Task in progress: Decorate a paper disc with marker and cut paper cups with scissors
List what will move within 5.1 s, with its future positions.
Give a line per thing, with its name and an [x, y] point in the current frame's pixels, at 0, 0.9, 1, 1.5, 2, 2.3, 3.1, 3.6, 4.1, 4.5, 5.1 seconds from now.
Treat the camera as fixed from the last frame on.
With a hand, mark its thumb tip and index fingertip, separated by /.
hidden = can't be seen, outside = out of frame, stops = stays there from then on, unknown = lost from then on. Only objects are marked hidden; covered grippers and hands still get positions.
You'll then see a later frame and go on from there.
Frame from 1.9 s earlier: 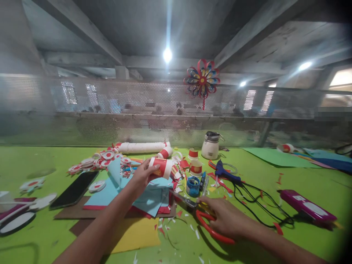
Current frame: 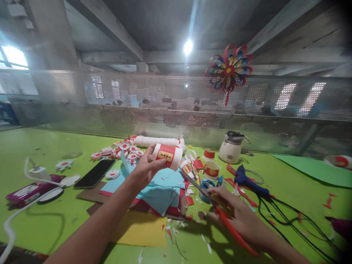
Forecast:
red-handled scissors: [215, 204] [221, 213] [220, 215] [220, 211] [220, 215] [219, 217] [224, 210] [223, 213] [223, 216] [222, 218] [223, 219]
red and white paper cup: [168, 155] [175, 164] [175, 164] [174, 163] [177, 172] [178, 171] [179, 171] [178, 172] [177, 174] stops
left hand: [166, 161]/[163, 146] [172, 167]/[170, 154] [173, 166]/[170, 153] [172, 173]/[170, 153] [171, 178]/[176, 151] [175, 175]/[174, 147] [175, 175]/[178, 158] [176, 177]/[178, 157] [174, 179]/[178, 158] [173, 180]/[177, 157] [173, 182]/[177, 159]
right hand: [209, 212]/[206, 195] [212, 218]/[208, 216] [208, 221]/[205, 212] [209, 218]/[206, 202] [209, 223]/[205, 208] [206, 222]/[204, 207] [223, 211]/[219, 228] [217, 215]/[211, 220] [218, 221]/[211, 226] [220, 224]/[216, 232] [220, 226]/[217, 236]

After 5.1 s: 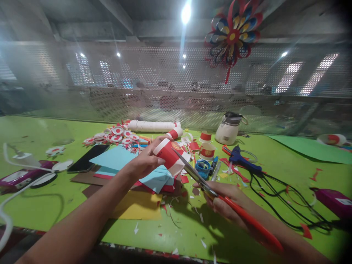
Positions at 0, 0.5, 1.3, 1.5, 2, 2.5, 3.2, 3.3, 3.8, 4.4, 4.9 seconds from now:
red-handled scissors: [215, 194] [214, 195] [215, 195] [215, 194] [216, 187] [211, 186] [209, 185] [209, 185] [211, 188] stops
red and white paper cup: [169, 155] [171, 156] [173, 157] [173, 158] [169, 156] [173, 152] [177, 151] [177, 151] [178, 151] [178, 148] [181, 147]
left hand: [165, 162]/[170, 140] [164, 162]/[172, 141] [166, 157]/[173, 142] [167, 157]/[172, 143] [169, 158]/[168, 147] [175, 161]/[171, 146] [179, 161]/[176, 144] [179, 161]/[176, 144] [180, 162]/[176, 144] [181, 161]/[176, 141] [180, 157]/[176, 140]
right hand: [212, 201]/[208, 209] [205, 203]/[200, 204] [206, 199]/[202, 206] [205, 198]/[200, 203] [203, 192]/[200, 182] [200, 191]/[203, 173] [200, 191]/[203, 168] [200, 190]/[202, 169] [207, 185]/[200, 171] [201, 188]/[194, 177] [202, 189]/[193, 177]

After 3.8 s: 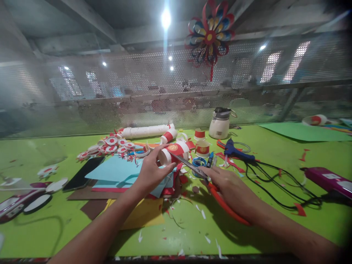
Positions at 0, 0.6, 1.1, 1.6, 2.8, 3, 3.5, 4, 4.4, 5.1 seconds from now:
left hand: [176, 163]/[170, 146] [176, 162]/[169, 143] [175, 158]/[169, 142] [175, 158]/[169, 142] [171, 153]/[168, 141] [174, 156]/[168, 143] [175, 156]/[175, 149] [171, 153]/[171, 144] stops
right hand: [204, 182]/[197, 169] [198, 186]/[192, 175] [200, 186]/[190, 176] [200, 186]/[196, 188] [198, 184]/[193, 178] [197, 185]/[193, 184] [198, 184]/[198, 189] [198, 183]/[199, 186] [198, 184]/[198, 190] [198, 184]/[197, 187]

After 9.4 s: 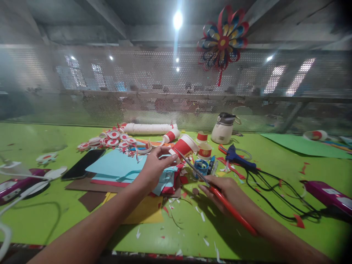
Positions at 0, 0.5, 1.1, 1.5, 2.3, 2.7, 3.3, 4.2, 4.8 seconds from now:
red and white paper cup: [182, 148] [182, 148] [182, 148] [183, 148] [182, 148] [183, 148] [181, 150] [178, 148] [177, 157]

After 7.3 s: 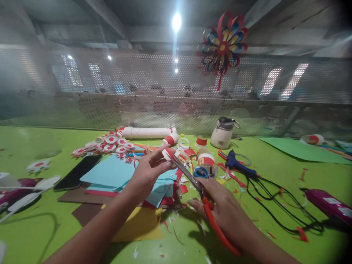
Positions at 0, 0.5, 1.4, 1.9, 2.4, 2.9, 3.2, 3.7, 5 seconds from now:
left hand: [175, 163]/[174, 148] [176, 161]/[178, 153] [172, 159]/[170, 143] [174, 160]/[171, 144] [170, 157]/[169, 143] [172, 159]/[171, 145] [171, 158]/[170, 145] [171, 157]/[170, 144] [173, 160]/[172, 149]
right hand: [191, 199]/[192, 185] [193, 197]/[196, 183] [204, 199]/[192, 186] [204, 199]/[192, 183] [205, 199]/[194, 182] [207, 197]/[196, 182] [207, 197]/[196, 182] [205, 197]/[194, 181] [203, 199]/[193, 184]

